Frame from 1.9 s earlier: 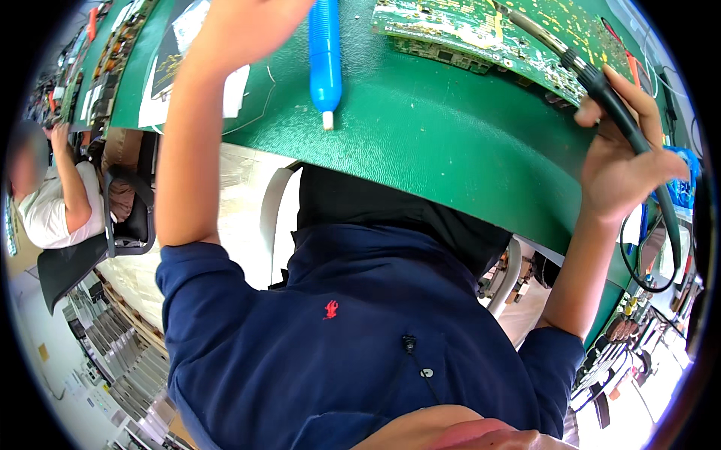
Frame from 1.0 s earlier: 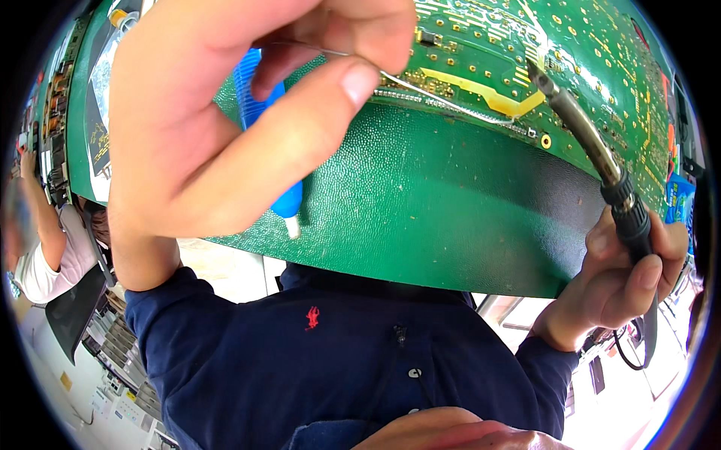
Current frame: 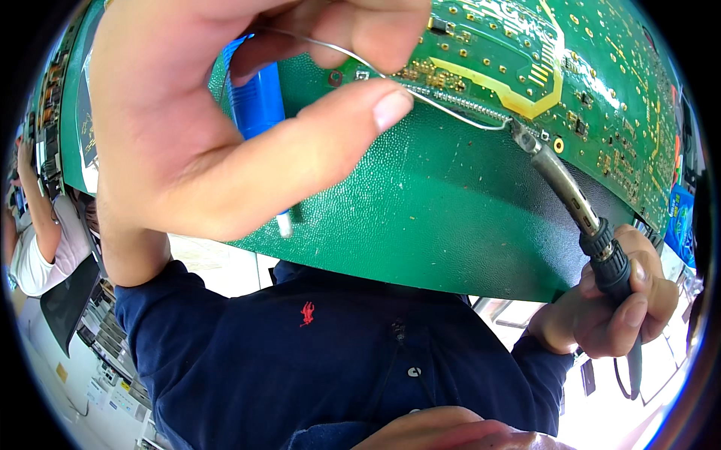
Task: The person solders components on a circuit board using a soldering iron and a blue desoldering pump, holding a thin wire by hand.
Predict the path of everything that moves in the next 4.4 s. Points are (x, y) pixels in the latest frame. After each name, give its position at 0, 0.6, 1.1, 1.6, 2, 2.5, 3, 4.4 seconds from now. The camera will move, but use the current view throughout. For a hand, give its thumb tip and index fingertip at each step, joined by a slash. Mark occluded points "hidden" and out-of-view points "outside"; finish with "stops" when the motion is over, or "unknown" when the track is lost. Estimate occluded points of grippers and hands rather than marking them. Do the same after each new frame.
blue desoldering pump: (257, 101) (257, 101) (257, 101) (257, 101) (257, 101) (257, 101) (257, 101) (238, 32)
right hand: (635, 316)/(642, 263) (629, 320)/(643, 262) (631, 320)/(647, 259) (632, 318)/(649, 261) (632, 317)/(645, 263) (636, 304)/(627, 274) (633, 307)/(632, 261) (629, 246)/(616, 257)

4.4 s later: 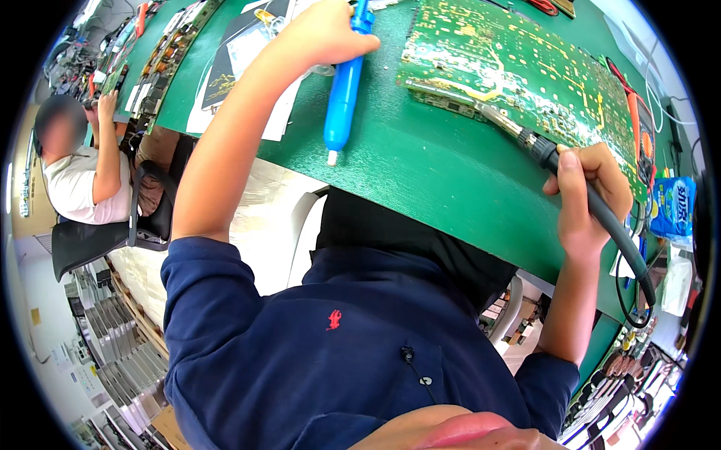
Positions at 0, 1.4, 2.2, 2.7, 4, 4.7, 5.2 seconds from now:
soldering iron: (546, 154) (551, 158) (548, 154) (550, 154) (550, 154) (571, 150) (617, 148)
blue desoldering pump: (350, 65) (328, 62) (353, 62) (360, 51) (378, 49) (253, 66) (259, 74)
left hand: (375, 36)/(347, 38) (209, 59)/(208, 19) (236, 52)/(266, 27) (250, 37)/(301, 20) (270, 22)/outside (168, 111)/(207, 48) (178, 124)/(205, 57)
right hand: (567, 152)/(567, 168) (586, 162)/(577, 167) (586, 161)/(572, 155) (582, 156)/(573, 156) (577, 152)/(568, 159) (606, 156)/(588, 152) (655, 177)/(626, 139)

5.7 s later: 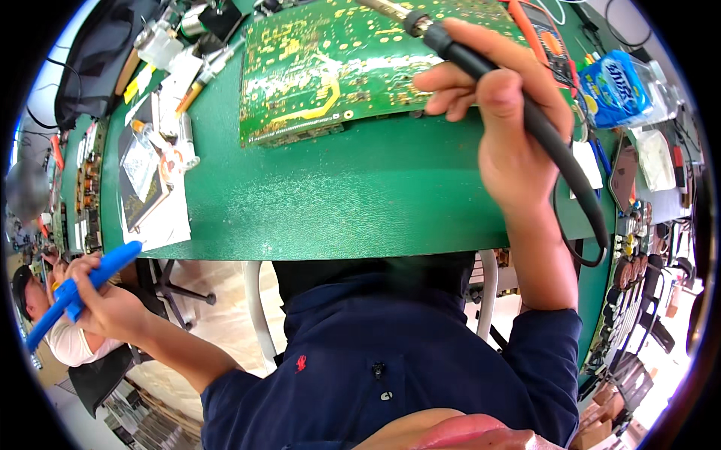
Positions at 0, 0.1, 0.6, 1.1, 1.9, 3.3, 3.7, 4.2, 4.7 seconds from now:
soldering iron: (460, 56) (466, 59) (477, 77) (470, 119) (423, 122) (465, 46) (448, 47) (446, 43) (454, 47)
blue desoldering pump: (85, 283) (83, 290) (245, 229) (325, 177) (295, 176) (193, 170) stops
thin solder wire: hidden hidden hidden hidden hidden hidden hidden (138, 211) (146, 165)
left hand: (76, 271)/(75, 267) (88, 262)/(76, 260) (257, 215)/(242, 194) (315, 158)/(331, 133) (314, 157)/(322, 134) (183, 181)/(180, 163) (161, 198)/(162, 188) (134, 215)/(145, 193) (140, 163)/(144, 149)
right hand: (518, 76)/(453, 25) (503, 71)/(447, 28) (535, 63)/(406, 49) (468, 118)/(383, 116) (449, 151)/(382, 105) (504, 38)/(430, 14) (499, 44)/(427, 21) (535, 76)/(446, 27) (565, 104)/(453, 41)

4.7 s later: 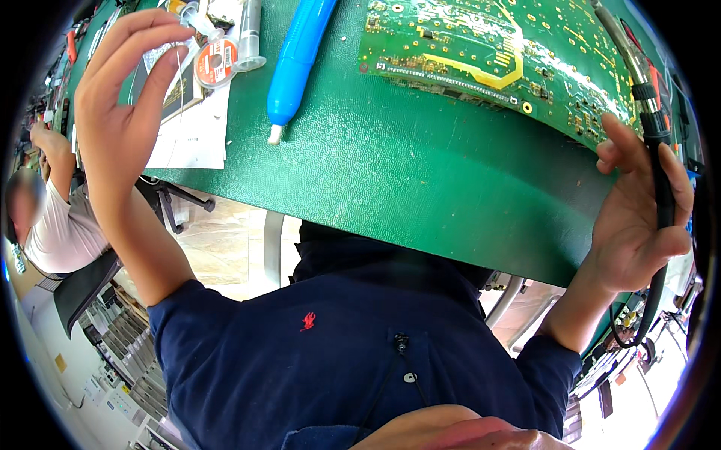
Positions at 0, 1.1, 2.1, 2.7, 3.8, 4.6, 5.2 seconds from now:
soldering iron: (656, 135) (642, 125) (629, 147) (577, 192) (574, 186) stops
thin solder wire: (178, 54) outside outside (425, 96) (434, 90) stops
left hand: (169, 50)/(182, 30) outside outside (368, 83)/(399, 55) (384, 88)/(406, 65) (387, 82)/(406, 65) (389, 81)/(404, 65)
right hand: (687, 260)/(662, 135) (676, 231)/(640, 130) (666, 241)/(643, 132) (613, 252)/(623, 196) (622, 241)/(614, 199) (623, 233)/(614, 192) (622, 235)/(613, 192)

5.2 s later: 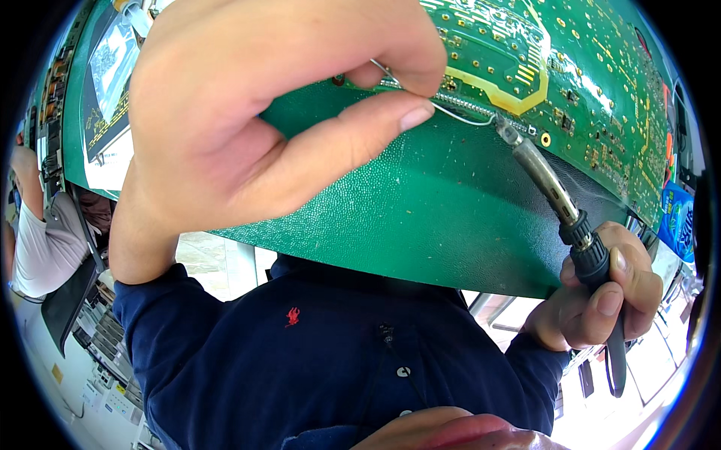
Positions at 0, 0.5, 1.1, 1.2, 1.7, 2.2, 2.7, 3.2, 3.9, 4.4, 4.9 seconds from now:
soldering iron: (578, 233) (576, 234) (577, 233) (578, 232) (577, 233) (580, 225) stops
thin solder wire: (434, 105) (437, 104) (436, 103) (441, 106) (414, 48) outside outside stops
left hand: (379, 100)/(402, 82) (381, 101)/(403, 84) (387, 94)/(405, 82) (383, 90)/(401, 77) (364, 41)/(377, 26) (125, 13)/(122, 3) outside outside outside unknown
right hand: (616, 301)/(618, 252) (615, 302)/(618, 254) (615, 300)/(618, 253) (615, 300)/(618, 253) (616, 300)/(617, 251) (614, 263)/(611, 233) (602, 231)/(603, 231) (593, 232)/(598, 241) (595, 230)/(597, 234) (597, 229)/(596, 227) (601, 231)/(599, 231)

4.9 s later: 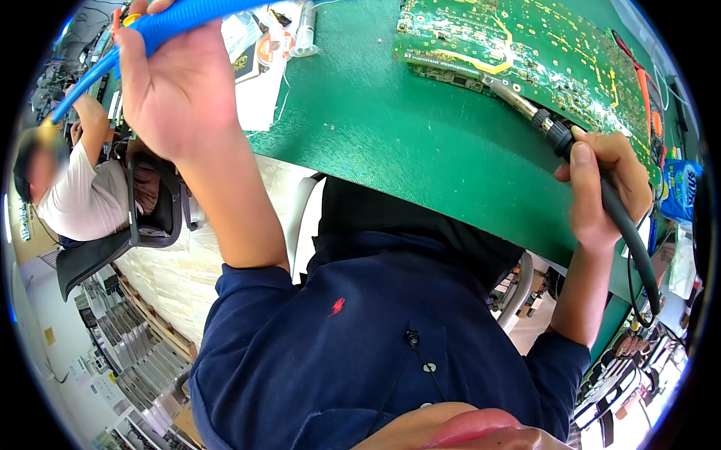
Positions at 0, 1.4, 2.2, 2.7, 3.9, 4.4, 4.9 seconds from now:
soldering iron: (560, 137) (563, 141) (566, 141) (564, 138) (639, 115) (620, 103) (603, 117)
blue desoldering pump: (169, 22) (335, 22) (349, 18) (318, 18) (126, 111) (452, 164) (471, 167)
left hand: (115, 38)/(136, 6) (199, 5)/outside outside (199, 23)/outside (172, 85)/(162, 73) (445, 157)/(457, 138) (526, 191)/(536, 174)
right hand: (579, 141)/(578, 143) (590, 151)/(585, 138) (588, 145)/(582, 139) (591, 145)/(586, 145) (673, 181)/(631, 91) (692, 228)/(625, 88) (683, 250)/(609, 120)

